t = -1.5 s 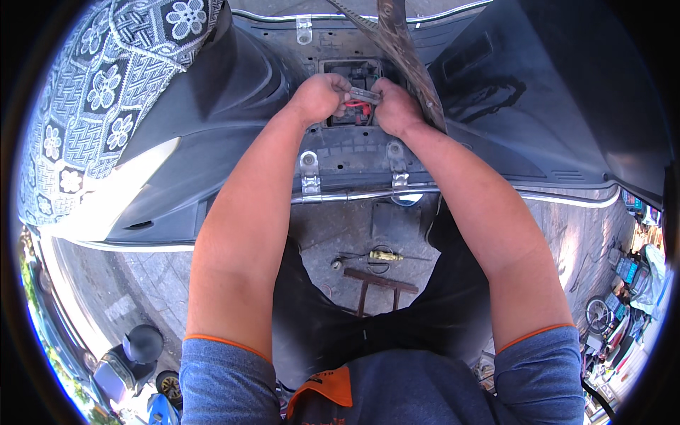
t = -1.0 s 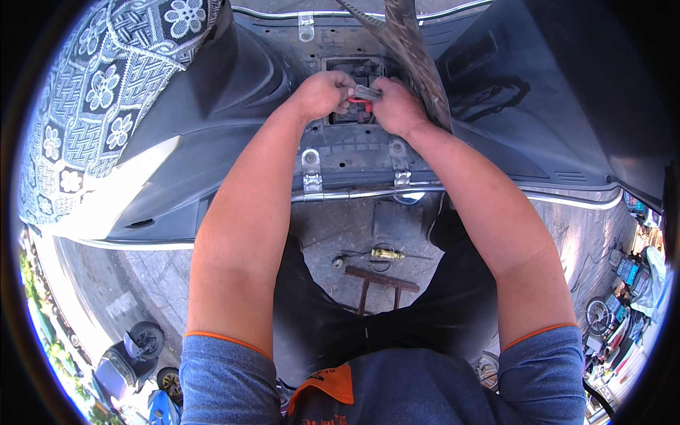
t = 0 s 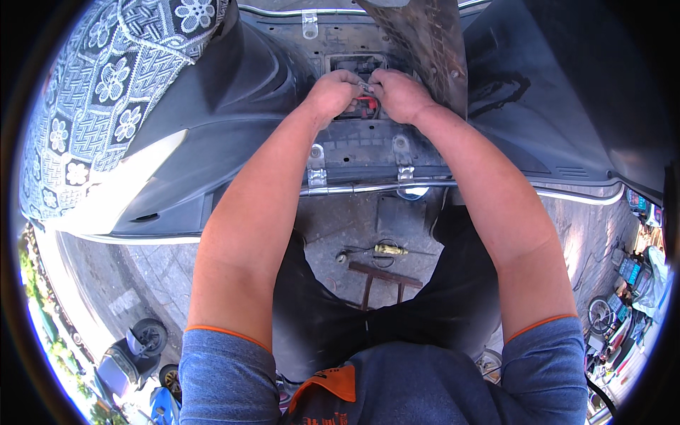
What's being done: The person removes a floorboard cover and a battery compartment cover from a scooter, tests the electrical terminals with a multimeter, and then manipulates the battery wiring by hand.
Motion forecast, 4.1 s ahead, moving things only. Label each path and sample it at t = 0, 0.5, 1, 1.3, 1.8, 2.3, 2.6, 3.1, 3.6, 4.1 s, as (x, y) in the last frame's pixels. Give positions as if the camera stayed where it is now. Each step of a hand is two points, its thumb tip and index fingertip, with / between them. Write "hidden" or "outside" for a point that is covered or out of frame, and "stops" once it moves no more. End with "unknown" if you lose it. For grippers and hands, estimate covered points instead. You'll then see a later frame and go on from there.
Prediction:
right hand: (372, 87)/(374, 84) (374, 89)/(373, 86) (375, 92)/(373, 87) (381, 92)/(381, 89) (383, 94)/(382, 91) (384, 94)/(381, 86) (386, 94)/(381, 88) (385, 93)/(377, 87) (384, 95)/(379, 86) (379, 93)/(376, 88)

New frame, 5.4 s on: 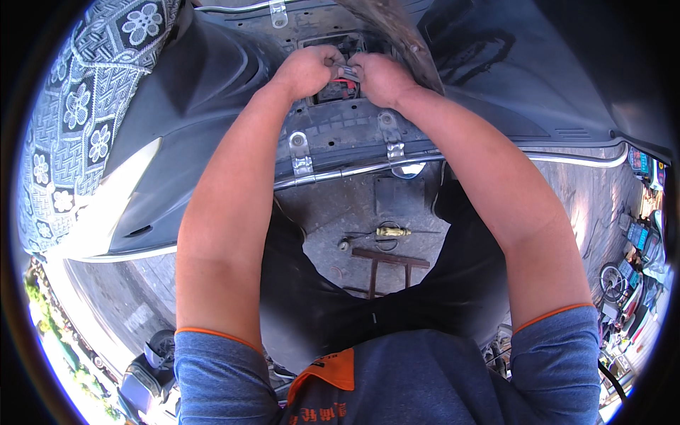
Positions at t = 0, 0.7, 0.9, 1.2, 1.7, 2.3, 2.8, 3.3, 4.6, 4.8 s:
dark rubber floor mat: (398, 30) (398, 30) (398, 30) (398, 30) (398, 30) (398, 30) (398, 30) (398, 30) (417, 129) (420, 129)
left hand: (341, 71)/(339, 65) (339, 75)/(340, 70) (340, 78)/(340, 71) (342, 77)/(339, 74) (339, 74)/(338, 71) (334, 62)/(324, 61) (339, 72)/(334, 67) (335, 77)/(333, 80) (434, 84)/(430, 49) (429, 92)/(436, 48)
right hand: (357, 74)/(353, 70) (352, 75)/(354, 67) (346, 76)/(351, 71) (348, 76)/(353, 70) (345, 75)/(351, 72) (351, 65)/(362, 62) (350, 59)/(352, 55) (364, 89)/(356, 67) (401, 200)/(432, 185) (399, 191)/(433, 178)

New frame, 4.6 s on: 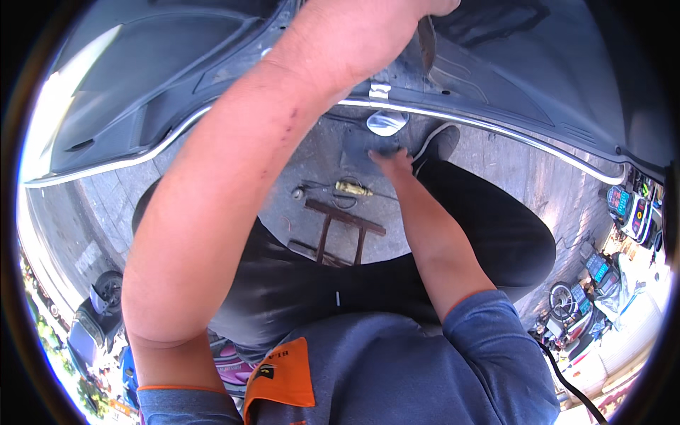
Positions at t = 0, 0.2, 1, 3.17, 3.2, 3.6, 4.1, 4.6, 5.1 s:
dark rubber floor mat: (427, 42) (434, 46) outside outside outside outside outside stops
black plastic battery compartment cover: (370, 151) (372, 146) hidden (366, 197) (370, 207) (277, 44) outside hidden outside
left hand: outside outside (486, 24)/outside (503, 32)/outside (505, 33)/outside (519, 54)/outside (509, 48)/outside outside (359, 15)/outside
right hand: (371, 157)/(407, 151) (370, 148)/(410, 144) (396, 153)/(399, 147) (384, 203)/(393, 193) (386, 207)/(397, 196) (405, 88)/(399, 73) (400, 6)/outside outside outside

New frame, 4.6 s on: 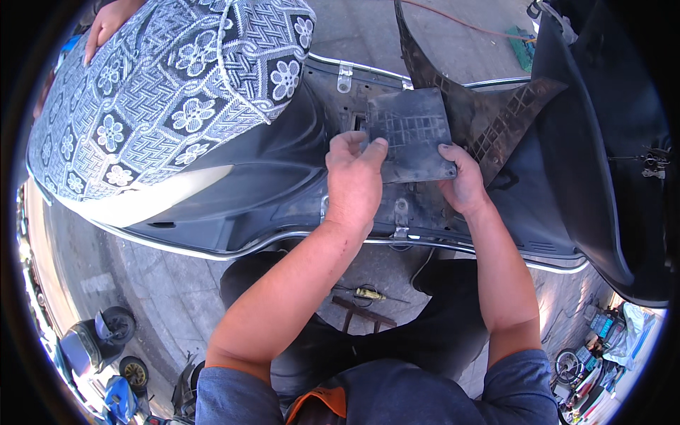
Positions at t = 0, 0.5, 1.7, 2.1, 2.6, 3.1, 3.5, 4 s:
black plastic battery compartment cover: (409, 135) (410, 185) (388, 150) (381, 153) (375, 154) (371, 139) (379, 143) (381, 146)
left hand: (391, 145)/(370, 134) (392, 188)/(391, 170) (367, 135)/(342, 128) (383, 146)/(340, 129) (379, 156)/(356, 144) (372, 179)/(369, 145) (378, 187)/(372, 151) (380, 174)/(372, 138)
right hand: (443, 146)/(422, 142) (428, 157)/(427, 162) (425, 160)/(423, 157) (403, 172)/(404, 170) (385, 167)/(390, 146) (383, 115)/(381, 111) (372, 123)/(365, 108) (369, 123)/(367, 106)

